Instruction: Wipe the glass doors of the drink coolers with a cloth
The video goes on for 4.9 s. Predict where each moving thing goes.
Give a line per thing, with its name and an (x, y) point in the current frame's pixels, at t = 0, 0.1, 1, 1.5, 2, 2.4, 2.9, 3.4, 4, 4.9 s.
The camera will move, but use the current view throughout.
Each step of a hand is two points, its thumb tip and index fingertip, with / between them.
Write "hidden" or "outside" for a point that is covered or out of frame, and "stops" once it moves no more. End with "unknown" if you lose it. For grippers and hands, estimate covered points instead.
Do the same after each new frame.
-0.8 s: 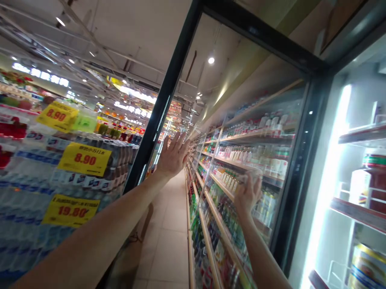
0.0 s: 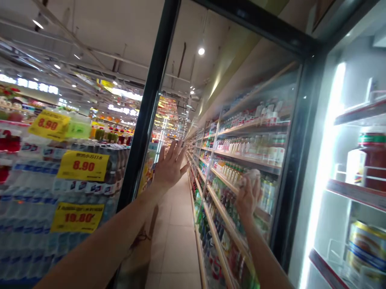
small white cloth: (251, 179) (260, 182) (261, 196) (257, 202) (255, 204) (252, 210) (254, 216) (255, 217) (238, 211) (242, 201)
left hand: (188, 164)/(187, 146) (188, 163)/(187, 146) (188, 164)/(187, 146) (188, 164)/(188, 146) (186, 177)/(191, 161) (186, 177)/(190, 161) (187, 177)/(190, 161) (187, 177)/(190, 162) (186, 176)/(189, 161) (182, 204)/(188, 189)
right hand: (240, 188)/(243, 176) (247, 187)/(252, 176) (248, 197)/(255, 187) (241, 206)/(247, 193) (239, 210)/(244, 198) (238, 215)/(243, 203) (241, 219)/(246, 206) (241, 219)/(247, 207) (225, 222)/(230, 207) (228, 212)/(232, 198)

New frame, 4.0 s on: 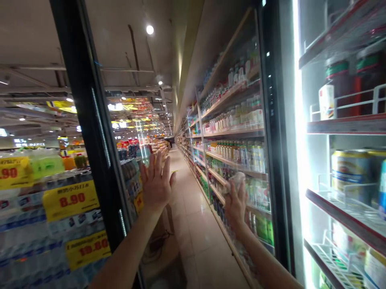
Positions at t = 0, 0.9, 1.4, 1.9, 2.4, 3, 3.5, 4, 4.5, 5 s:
small white cloth: (236, 182) (236, 173) (222, 167) (209, 174) (188, 177) (218, 140) (220, 130) (233, 135) (235, 134) (243, 137)
left hand: (173, 171)/(169, 155) (180, 198)/(179, 183) (179, 198)/(179, 183) (179, 198)/(179, 184) (169, 199)/(166, 185) (165, 197)/(164, 183) (165, 178)/(158, 162) (164, 177)/(157, 161) stops
right hand: (227, 196)/(227, 182) (227, 187)/(226, 173) (214, 183)/(213, 168) (209, 186)/(204, 176) (195, 181)/(184, 173) (205, 151)/(208, 138) (211, 140)/(214, 125) (224, 140)/(229, 125) (227, 139)/(230, 125) (235, 138)/(238, 125)

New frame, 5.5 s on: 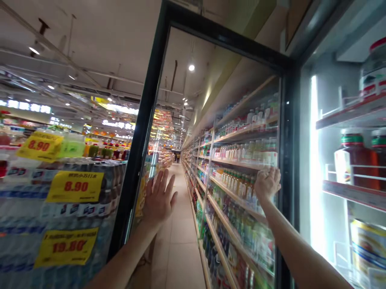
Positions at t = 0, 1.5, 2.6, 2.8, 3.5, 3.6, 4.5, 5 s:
small white cloth: (267, 175) (236, 157) (246, 161) (241, 165) (213, 182) (244, 178) (207, 188) (220, 187)
left hand: (175, 190)/(175, 174) (176, 190)/(175, 174) (175, 190)/(175, 174) (175, 191)/(175, 174) (175, 190)/(175, 174) (175, 190)/(176, 175) (180, 195)/(185, 179) (198, 194)/(200, 178)
right hand: (259, 172)/(266, 162) (228, 163)/(230, 152) (237, 165)/(239, 154) (232, 170)/(237, 158) (211, 193)/(208, 178) (233, 184)/(237, 170) (208, 197)/(206, 182) (217, 195)/(218, 182)

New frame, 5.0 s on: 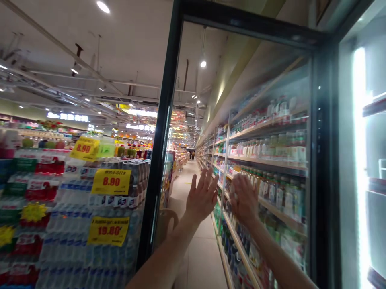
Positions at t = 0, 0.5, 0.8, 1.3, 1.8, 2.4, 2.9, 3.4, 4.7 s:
small white cloth: (239, 184) (253, 199) (265, 195) (252, 203) (247, 213) (228, 228) (236, 218) (232, 214) (261, 192)
left hand: (217, 190)/(218, 175) (215, 189)/(218, 175) (215, 190)/(218, 175) (214, 193)/(217, 179) (213, 199)/(217, 185) stops
right hand: (237, 192)/(237, 178) (249, 204)/(249, 189) (255, 203)/(261, 189) (245, 208)/(249, 193) (243, 222)/(245, 207) (232, 234)/(224, 219) (238, 221)/(235, 207) (235, 219)/(229, 205) (252, 199)/(254, 185)

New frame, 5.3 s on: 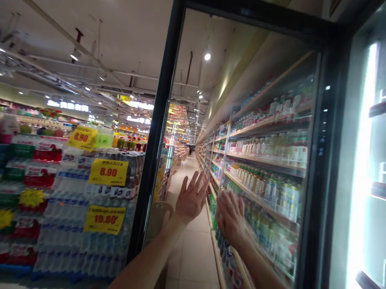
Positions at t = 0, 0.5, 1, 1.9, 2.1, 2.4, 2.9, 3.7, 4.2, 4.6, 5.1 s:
small white cloth: (225, 203) (237, 191) (252, 182) (275, 179) (231, 188) (276, 180) (272, 178) (240, 183) (247, 189) (231, 191) (233, 181)
right hand: (225, 210)/(221, 196) (233, 198)/(232, 185) (245, 189)/(247, 176) (262, 181)/(266, 170) (230, 195)/(226, 183) (262, 181)/(266, 170) (258, 181)/(263, 169) (239, 189)/(238, 176) (243, 194)/(242, 181) (231, 194)/(228, 180) (231, 187)/(231, 173)

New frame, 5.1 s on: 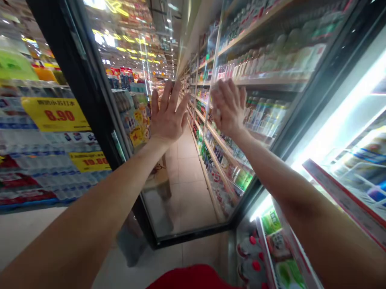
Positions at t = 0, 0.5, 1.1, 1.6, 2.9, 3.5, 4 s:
small white cloth: (221, 97) (231, 97) (267, 90) (263, 95) (224, 116) (266, 91) (257, 98)
right hand: (218, 105)/(218, 87) (223, 105)/(224, 87) (256, 86)/(266, 73) (249, 98)/(257, 82) (221, 122)/(219, 106) (254, 96)/(264, 79) (240, 107)/(247, 89)

